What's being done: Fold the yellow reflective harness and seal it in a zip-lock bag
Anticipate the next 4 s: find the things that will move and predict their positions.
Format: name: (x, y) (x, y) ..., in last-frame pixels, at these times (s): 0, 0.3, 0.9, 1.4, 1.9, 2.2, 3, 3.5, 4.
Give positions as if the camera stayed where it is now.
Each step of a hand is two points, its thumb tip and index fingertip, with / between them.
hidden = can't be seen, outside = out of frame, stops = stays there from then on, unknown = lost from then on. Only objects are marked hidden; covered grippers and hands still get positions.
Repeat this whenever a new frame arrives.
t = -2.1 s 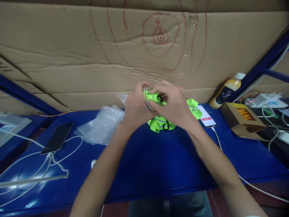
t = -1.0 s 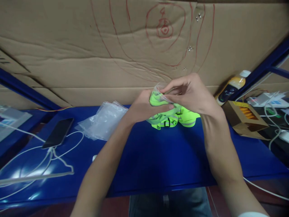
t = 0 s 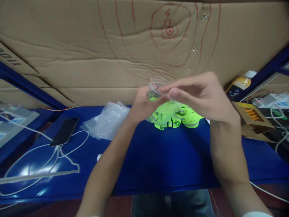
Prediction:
clear zip-lock bag: (162, 101) (159, 98) (158, 98) (158, 100) (162, 101) (163, 125) (162, 140) (156, 119) (138, 110)
yellow reflective harness: (163, 107) (161, 107) (159, 105) (159, 106) (162, 107) (163, 127) (164, 143) (156, 123) (139, 113)
left hand: (175, 97)/(169, 97) (162, 77)/(161, 85) (140, 70)/(148, 91) (138, 70)/(147, 90) (154, 80)/(156, 85) (154, 101)/(153, 103) (162, 119)/(161, 121) (147, 112)/(147, 104) (139, 108)/(128, 100)

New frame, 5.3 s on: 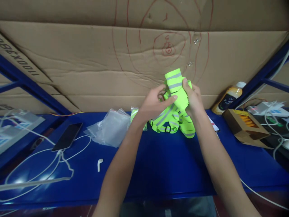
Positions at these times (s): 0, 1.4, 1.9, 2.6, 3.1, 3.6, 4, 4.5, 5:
yellow reflective harness: (177, 93) (172, 103) (168, 108) (166, 108) (160, 106) (181, 85) (173, 98) (169, 92) (179, 71)
left hand: (181, 95)/(175, 91) (166, 90)/(167, 83) (159, 78)/(158, 88) (156, 80)/(155, 83) (134, 72)/(138, 83) (130, 81)/(124, 81) (161, 91)/(158, 86) (162, 92)/(160, 73) (177, 108)/(171, 89)
right hand: (182, 76)/(176, 84) (186, 71)/(176, 90) (177, 85)/(174, 77) (171, 89)/(170, 84) (162, 105)/(172, 99) (203, 71)/(195, 68) (187, 78)/(183, 81) (187, 88)/(180, 76) (195, 69)/(196, 70)

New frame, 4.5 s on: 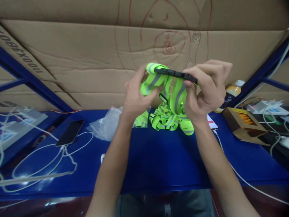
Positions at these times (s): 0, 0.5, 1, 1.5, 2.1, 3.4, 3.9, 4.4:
yellow reflective harness: (168, 87) (176, 68) (164, 88) (164, 106) (168, 111) (156, 109) (147, 92) (155, 123)
left hand: (162, 89)/(160, 70) (176, 104)/(170, 87) (148, 100)/(134, 51) (166, 83)/(162, 84) (165, 98)/(166, 88) (69, 72)/(70, 84) (38, 98)/(42, 105) (72, 79)/(78, 87)
right hand: (185, 83)/(179, 73) (193, 67)/(194, 68) (184, 77)/(180, 73) (168, 92)/(170, 71) (170, 89)/(164, 86) (248, 66)/(239, 76) outside (261, 67)/(247, 68)

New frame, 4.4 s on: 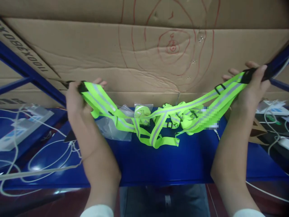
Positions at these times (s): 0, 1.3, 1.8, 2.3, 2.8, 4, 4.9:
yellow reflective harness: (158, 122) (159, 110) (158, 102) (163, 122) (172, 118) (167, 118) (167, 118)
left hand: (78, 79)/(83, 85) (51, 90)/(57, 104) (76, 68)/(91, 82) (153, 81)/(154, 72) (174, 90)/(181, 85) (169, 88)/(167, 67) (171, 89)/(169, 67)

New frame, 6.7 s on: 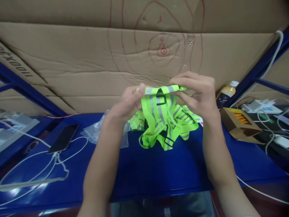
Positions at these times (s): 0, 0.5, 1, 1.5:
yellow reflective harness: (160, 112) (156, 106) (160, 100) (161, 99)
left hand: (151, 83)/(157, 94) (159, 101)/(155, 87) (160, 91)/(159, 93) (160, 110)/(159, 91)
right hand: (172, 92)/(166, 87) (168, 98)/(162, 89) (173, 90)/(162, 84) (167, 107)/(163, 93)

